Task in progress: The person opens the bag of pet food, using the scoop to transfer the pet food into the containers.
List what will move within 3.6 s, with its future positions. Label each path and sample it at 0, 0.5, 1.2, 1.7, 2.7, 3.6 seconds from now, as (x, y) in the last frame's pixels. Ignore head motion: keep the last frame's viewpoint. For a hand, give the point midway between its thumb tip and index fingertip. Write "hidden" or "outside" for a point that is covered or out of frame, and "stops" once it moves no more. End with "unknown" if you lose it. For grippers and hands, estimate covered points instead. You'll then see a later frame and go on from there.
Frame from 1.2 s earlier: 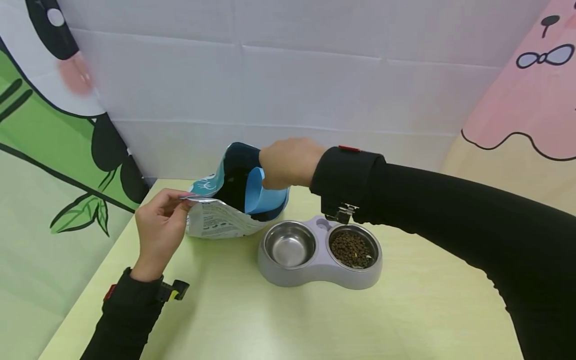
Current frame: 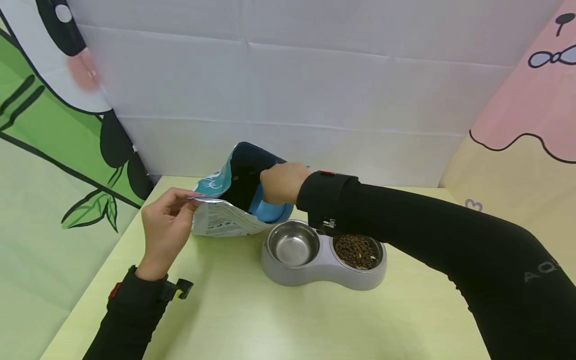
blue plastic scoop: (268, 207) (265, 212) (253, 211) (251, 209) (247, 202) (241, 199)
right hand: (264, 194) (255, 198) (248, 200) (247, 200) (246, 203) (240, 202)

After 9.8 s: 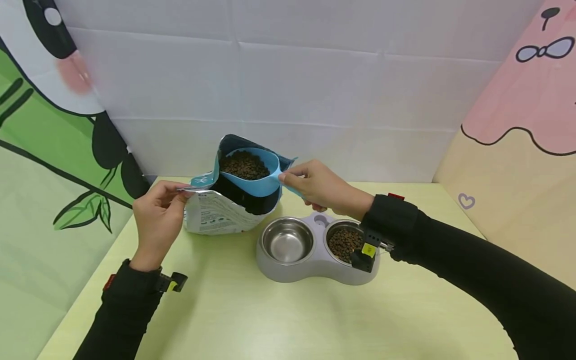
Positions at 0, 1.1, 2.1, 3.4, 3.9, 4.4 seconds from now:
blue plastic scoop: (255, 172) (257, 168) (277, 165) (318, 154) (326, 153) (337, 158)
right hand: (271, 183) (276, 178) (299, 176) (339, 168) (347, 166) (356, 171)

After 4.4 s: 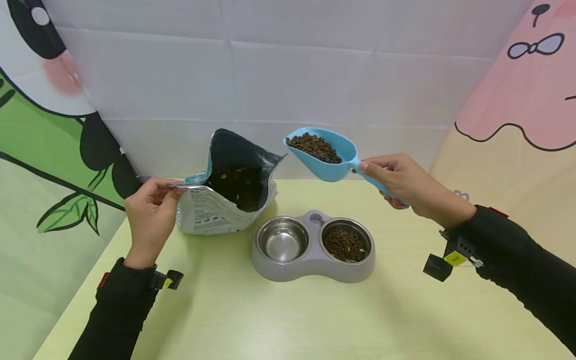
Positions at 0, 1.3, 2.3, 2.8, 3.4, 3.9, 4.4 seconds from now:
blue plastic scoop: (329, 155) (333, 185) (318, 220) (316, 226) stops
right hand: (348, 168) (350, 196) (334, 224) (330, 226) (327, 228) stops

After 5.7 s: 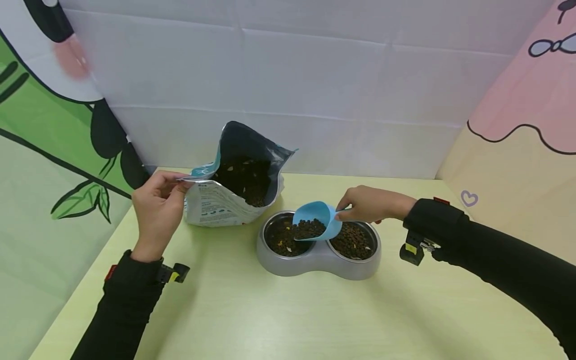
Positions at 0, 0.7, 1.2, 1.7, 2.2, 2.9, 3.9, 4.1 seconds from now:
blue plastic scoop: (320, 221) (315, 215) (321, 205) (338, 191) (341, 191) (326, 185) (300, 169) (294, 169)
right hand: (327, 218) (325, 214) (334, 206) (357, 195) (367, 192) (358, 186) (326, 173) (318, 173)

